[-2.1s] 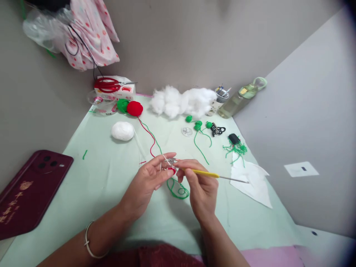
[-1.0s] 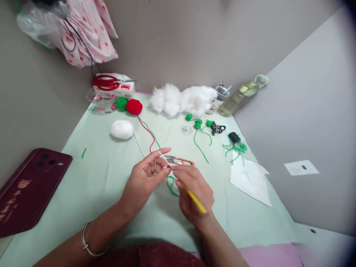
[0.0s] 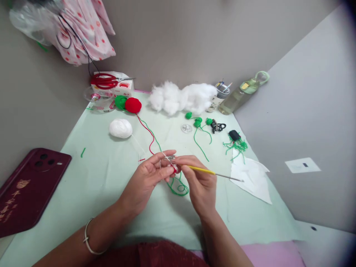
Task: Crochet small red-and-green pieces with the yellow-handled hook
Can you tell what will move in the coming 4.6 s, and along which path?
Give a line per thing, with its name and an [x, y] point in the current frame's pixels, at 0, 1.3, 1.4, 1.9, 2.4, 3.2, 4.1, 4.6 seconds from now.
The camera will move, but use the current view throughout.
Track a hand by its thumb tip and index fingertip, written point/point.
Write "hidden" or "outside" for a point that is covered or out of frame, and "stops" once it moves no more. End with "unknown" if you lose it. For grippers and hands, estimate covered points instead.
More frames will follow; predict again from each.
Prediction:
yellow-handled crochet hook: [202, 170] [210, 173] [210, 164] [210, 166] [212, 175] [202, 166] [205, 185] [202, 183]
small red-and-white crochet piece: [175, 169] [169, 166] [169, 166] [170, 169] [169, 166] [173, 170] [169, 165] [167, 163]
white yarn strand: [166, 157] [164, 156] [164, 156] [164, 156] [164, 157] [167, 158] [160, 158] [158, 154]
right hand: [187, 163]/[178, 164] [187, 167]/[178, 163] [191, 162]/[181, 162] [193, 164]/[182, 164] [188, 168]/[179, 164] [186, 162]/[179, 162] [185, 174]/[174, 170] [181, 172]/[171, 169]

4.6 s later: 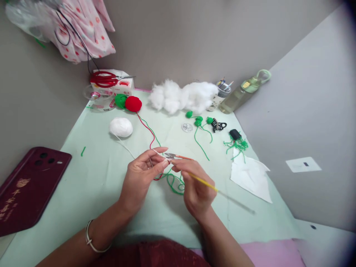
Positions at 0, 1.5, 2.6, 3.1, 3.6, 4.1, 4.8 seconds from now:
yellow-handled crochet hook: [204, 182] [182, 203] [204, 173] [210, 166] [209, 167] [207, 166] [201, 173]
left hand: [170, 160]/[168, 151] [167, 159]/[164, 145] [164, 161]/[166, 146] [167, 161]/[167, 160] [168, 160]/[165, 163] [167, 161]/[166, 164] [171, 163]/[171, 162]
right hand: [182, 172]/[172, 168] [172, 176]/[161, 170] [187, 164]/[181, 162] [191, 163]/[185, 162] [190, 163]/[183, 162] [189, 163]/[181, 163] [181, 165]/[174, 165]

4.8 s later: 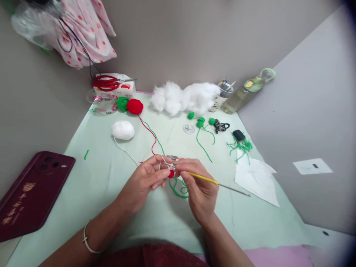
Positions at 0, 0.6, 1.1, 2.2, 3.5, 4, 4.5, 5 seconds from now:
yellow-handled crochet hook: [204, 178] [209, 171] [202, 185] [201, 169] [218, 170] [254, 200] [244, 195] [190, 189]
small red-and-white crochet piece: [171, 173] [168, 170] [167, 169] [171, 174] [211, 187] [257, 258] [247, 235] [181, 220]
green yarn strand: [180, 189] [180, 189] [180, 189] [180, 189] [180, 189] [183, 190] [183, 158] [177, 222]
white yarn strand: [165, 161] [160, 157] [156, 156] [166, 162] [165, 184] [186, 203] [173, 191] [133, 156]
left hand: [172, 167]/[172, 165] [170, 166]/[167, 150] [167, 168]/[160, 148] [171, 170]/[173, 155] [141, 162]/[141, 178] [173, 179]/[173, 184] [171, 138]/[168, 142] [176, 189]/[168, 192]
right hand: [183, 170]/[175, 169] [189, 168]/[180, 169] [184, 173]/[174, 177] [185, 167]/[178, 168] [218, 172]/[211, 177] [267, 247]/[253, 241] [245, 211]/[231, 219] [174, 205]/[169, 202]

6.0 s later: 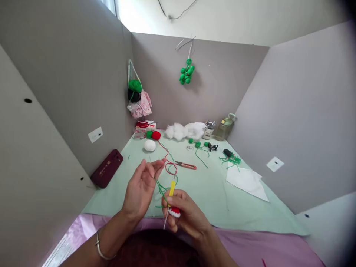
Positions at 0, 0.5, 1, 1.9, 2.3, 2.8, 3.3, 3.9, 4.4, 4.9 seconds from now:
yellow-handled crochet hook: [172, 191] [169, 188] [178, 185] [181, 214] [188, 187] [195, 187] [195, 186] [196, 187] [195, 184] [195, 182]
small red-and-white crochet piece: [175, 212] [163, 210] [159, 197] [170, 193] [172, 192] [174, 190] [173, 191] [176, 195] [170, 197] [173, 194]
green yarn strand: [162, 187] [149, 190] [143, 178] [155, 178] [158, 178] [161, 177] [163, 178] [165, 180] stops
left hand: [146, 160]/[152, 179] [154, 186]/[162, 185] [157, 181]/[156, 168] [169, 192]/[168, 171] [170, 188]/[170, 172] [172, 183]/[170, 168] [172, 186]/[171, 171] [176, 190]/[170, 171] [172, 189]/[172, 175] [172, 191]/[172, 176]
right hand: [166, 197]/[164, 206] [157, 193]/[156, 200] [163, 186]/[158, 188] [175, 192]/[166, 188] [175, 185]/[169, 185] [182, 186]/[178, 185] [184, 184]/[178, 185] [182, 187]/[176, 187] [185, 184]/[179, 187] [188, 183]/[181, 187]

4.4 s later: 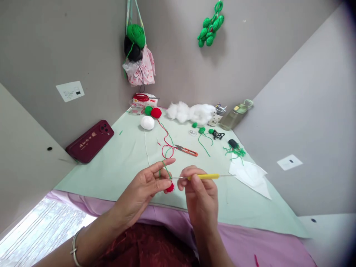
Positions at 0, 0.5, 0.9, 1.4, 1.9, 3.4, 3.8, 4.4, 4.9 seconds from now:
yellow-handled crochet hook: [207, 177] [208, 175] [217, 186] [214, 211] [201, 185] [208, 184] [208, 182] [206, 179] [212, 200]
small red-and-white crochet piece: [169, 188] [173, 184] [172, 185] [170, 184] [176, 185] [184, 185] [183, 184] [183, 183] [179, 185]
left hand: [174, 179]/[174, 160] [174, 181]/[173, 161] [174, 184]/[174, 163] [172, 182]/[173, 163] [181, 187]/[177, 161] [173, 180]/[175, 163] [170, 178]/[173, 164] [171, 176]/[173, 169] [174, 177]/[176, 164]
right hand: [192, 174]/[184, 177] [196, 173]/[187, 178] [198, 183]/[186, 186] [188, 194]/[179, 191] [184, 181]/[177, 182] [188, 179]/[186, 179] [189, 178]/[187, 181] [188, 177]/[186, 179] [186, 185]/[182, 182]

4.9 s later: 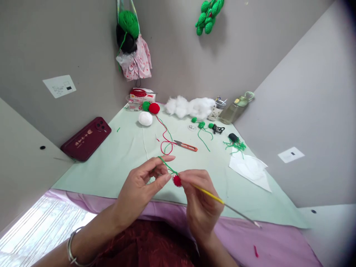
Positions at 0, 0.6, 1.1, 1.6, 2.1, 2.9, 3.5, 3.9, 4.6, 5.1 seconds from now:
yellow-handled crochet hook: [210, 195] [207, 205] [204, 192] [211, 183] [207, 175] [198, 220] [205, 184] [209, 177] [215, 187] [216, 189]
small red-and-white crochet piece: [177, 180] [171, 184] [171, 179] [165, 173] [171, 178] stops
left hand: [171, 173]/[174, 160] [174, 176]/[177, 160] [176, 180]/[177, 160] [171, 171]/[174, 159] [171, 171]/[176, 162] [174, 176]/[172, 159] [175, 175]/[173, 156] [172, 172]/[174, 160] [170, 173]/[173, 163] [172, 175]/[174, 164]
right hand: [184, 180]/[179, 178] [181, 187]/[176, 183] [182, 178]/[175, 176] [187, 176]/[180, 173] [189, 171]/[183, 172] [179, 188]/[169, 184] [179, 176]/[172, 174] [189, 173]/[181, 174] [192, 180]/[182, 181] [191, 181]/[181, 182]

